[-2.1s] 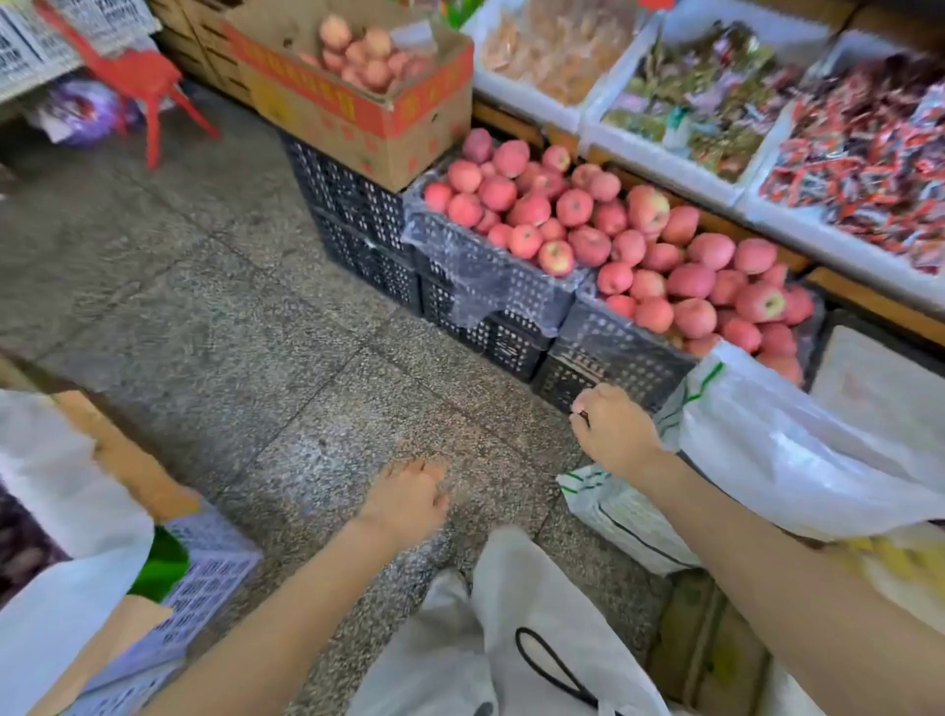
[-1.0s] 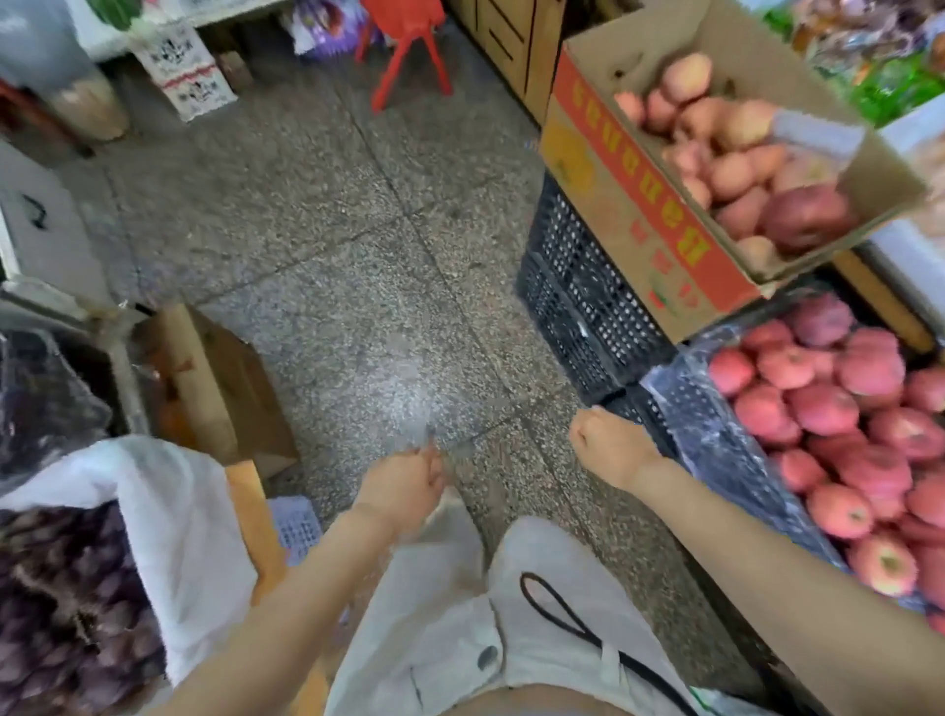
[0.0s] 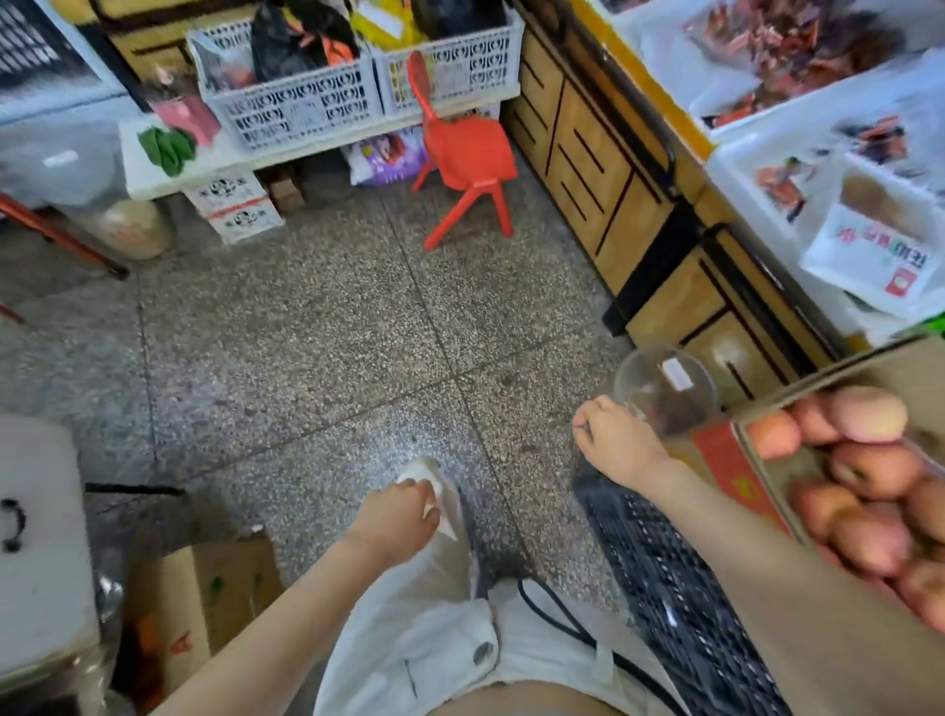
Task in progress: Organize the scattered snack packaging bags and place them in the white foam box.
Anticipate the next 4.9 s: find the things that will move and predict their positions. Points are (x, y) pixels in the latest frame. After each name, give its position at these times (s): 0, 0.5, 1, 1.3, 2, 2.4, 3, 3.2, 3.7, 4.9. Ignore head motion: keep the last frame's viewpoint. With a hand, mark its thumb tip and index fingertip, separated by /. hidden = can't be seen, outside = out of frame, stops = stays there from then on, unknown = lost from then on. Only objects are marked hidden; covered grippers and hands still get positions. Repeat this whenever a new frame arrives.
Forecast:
bunch of small white snack packets: hidden hidden hidden hidden outside outside outside outside outside (824, 111)
left hand: (433, 493)/(430, 483) (407, 257)/(414, 247) (483, 70)/(483, 74) (483, 22)/(480, 27) outside outside outside outside outside (846, 119)/(868, 125)
right hand: (575, 420)/(574, 418) (556, 255)/(559, 247) (609, 70)/(607, 70) (599, 10)/(600, 17) outside outside outside outside outside (880, 132)/(899, 130)

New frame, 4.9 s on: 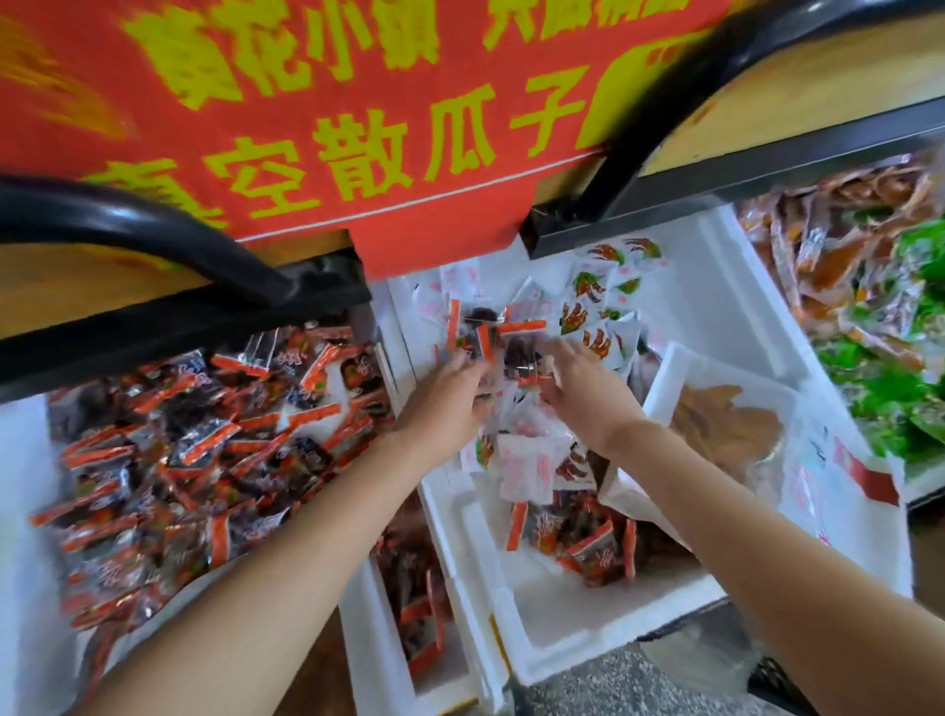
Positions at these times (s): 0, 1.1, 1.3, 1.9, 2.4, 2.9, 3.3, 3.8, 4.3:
bunch of orange-edged dark snack packets: (475, 328) (393, 378) (394, 410) (362, 419) (254, 442) (71, 520) hidden hidden hidden
orange-edged dark snack packet: (521, 347) (473, 385) (433, 408) hidden hidden hidden hidden hidden hidden
orange-edged dark snack packet: hidden hidden hidden (471, 381) (340, 426) hidden hidden hidden hidden
left hand: (486, 396)/(495, 363) (392, 365)/(388, 366) (390, 388)/(395, 396) (379, 418)/(353, 395) (271, 441)/(241, 415) outside/(8, 534) outside outside outside
right hand: (545, 374)/(536, 342) (460, 389)/(481, 376) (425, 413)/(431, 398) (461, 395)/(477, 372) (338, 427)/(343, 396) (104, 525)/(100, 478) outside outside outside

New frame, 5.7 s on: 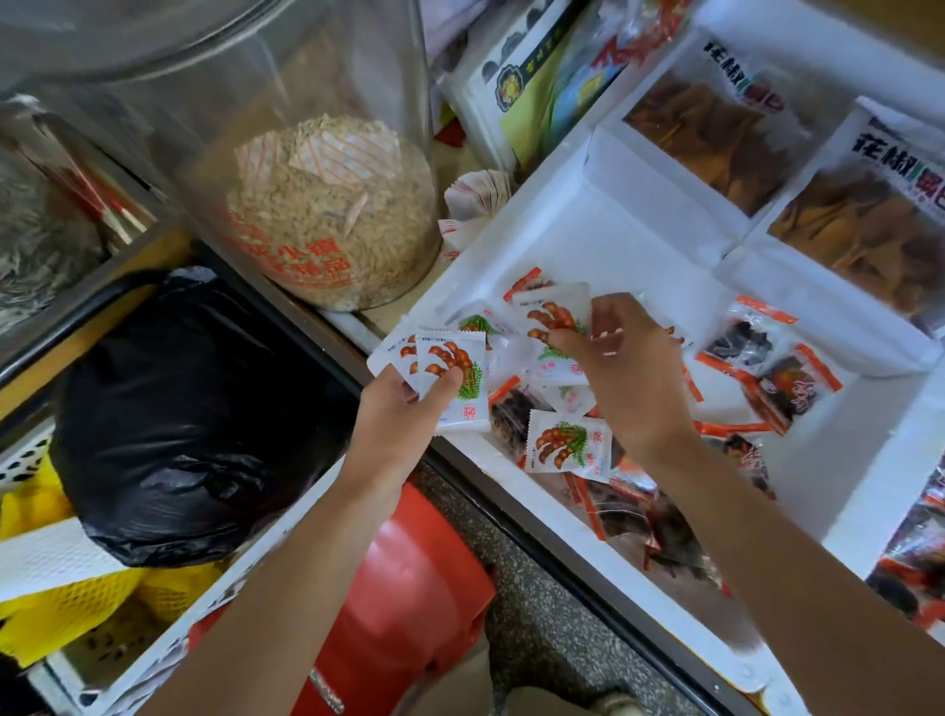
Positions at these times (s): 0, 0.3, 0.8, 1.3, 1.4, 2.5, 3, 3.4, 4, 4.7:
bunch of small white snack packets: (440, 376) (475, 368) (435, 368) (434, 367) (428, 360) outside outside outside outside hidden
small white snack packet: hidden hidden (530, 374) (504, 381) (511, 369) outside outside outside outside hidden
left hand: (458, 368)/(458, 362) (502, 360)/(488, 343) (447, 372)/(436, 348) (450, 370)/(438, 342) (446, 363)/(435, 334) outside outside outside outside (532, 434)/(523, 394)
right hand: (548, 328)/(573, 317) (499, 358)/(518, 331) (521, 376)/(564, 347) (488, 378)/(517, 362) (516, 354)/(527, 355) outside outside outside outside (694, 425)/(686, 377)

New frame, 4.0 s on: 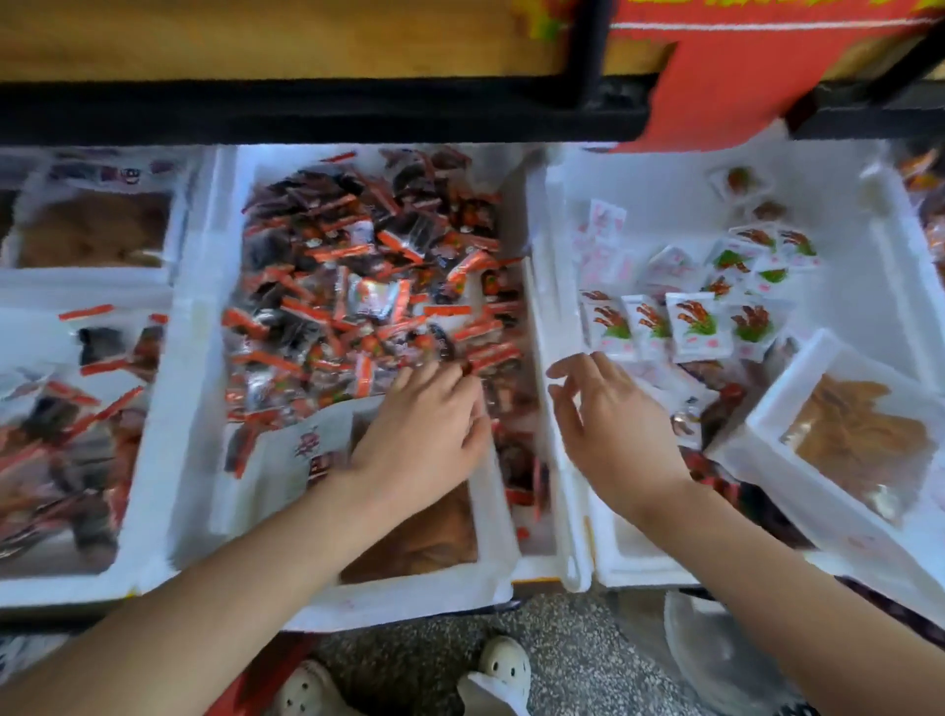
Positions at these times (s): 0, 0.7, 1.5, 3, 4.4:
left hand: (467, 419)/(455, 425) outside outside outside outside
right hand: (544, 388)/(541, 383) outside outside outside outside

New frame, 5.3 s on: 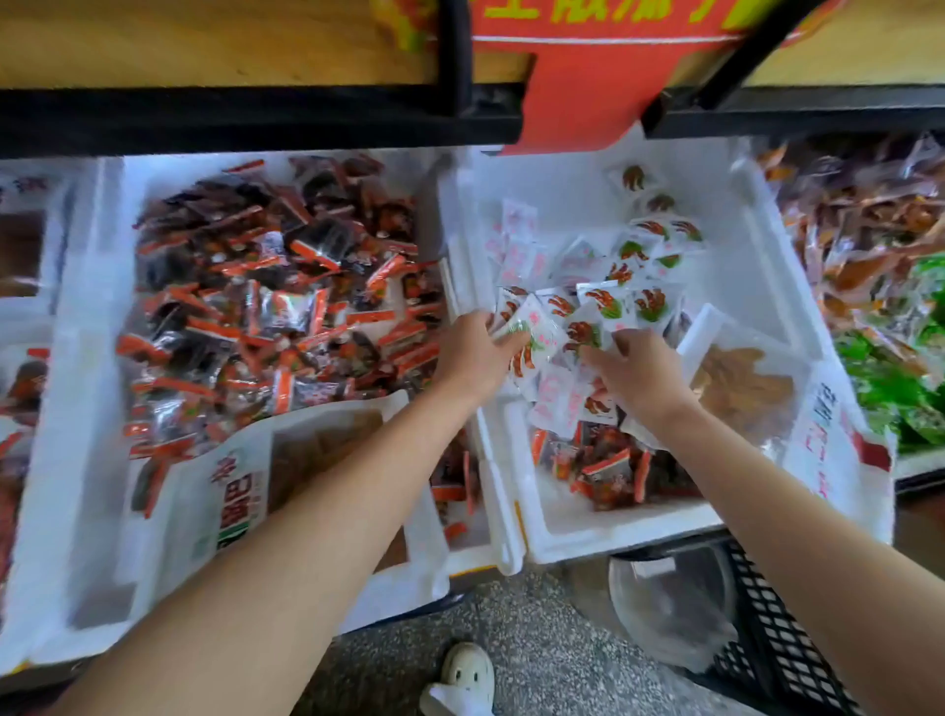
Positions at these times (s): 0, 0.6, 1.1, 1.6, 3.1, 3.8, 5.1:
large white bag of rice crackers: (288, 502) (288, 502) (317, 514) outside outside outside outside
small white snack packet: (588, 332) (606, 308) (606, 308) hidden hidden hidden hidden
left hand: (524, 332)/(497, 352) (336, 411)/(340, 396) (191, 518)/(200, 522) outside outside outside outside
right hand: (585, 342)/(602, 367) (449, 437)/(445, 433) (420, 471)/(429, 493) (28, 465)/(39, 477) outside outside outside

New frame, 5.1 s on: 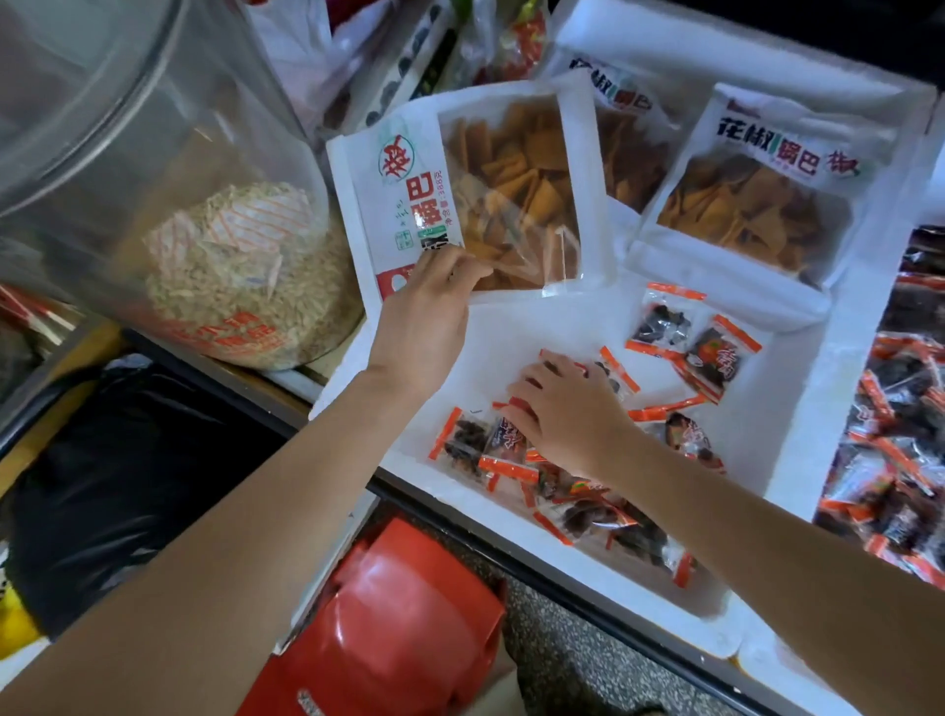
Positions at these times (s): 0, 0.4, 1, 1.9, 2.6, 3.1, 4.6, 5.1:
large white bag of rice crackers: (472, 199) (461, 218) stops
handful of orange-edged snack packets: (475, 446) (518, 430) (567, 432) outside hidden hidden hidden hidden
handful of orange-edged snack packets: (539, 443) (592, 473) (633, 443) outside outside stops
handful of orange-edged snack packets: hidden hidden hidden (686, 498) (686, 498) (647, 512) (690, 530) (687, 514)
orange-edged dark snack packet: hidden hidden hidden (620, 504) (620, 504) (577, 490) (577, 489) (551, 466)
left hand: (446, 312)/(476, 280) (522, 443)/(480, 384) (581, 443)/(561, 441) outside (840, 581)/(867, 563) (636, 581)/(621, 527) (609, 488)/(602, 470) (551, 465)/(541, 444)
right hand: (504, 403)/(511, 391) (565, 524)/(563, 426) (633, 440)/(627, 407) outside outside (644, 550)/(643, 458) (694, 485)/(693, 474) (705, 477)/(703, 489)

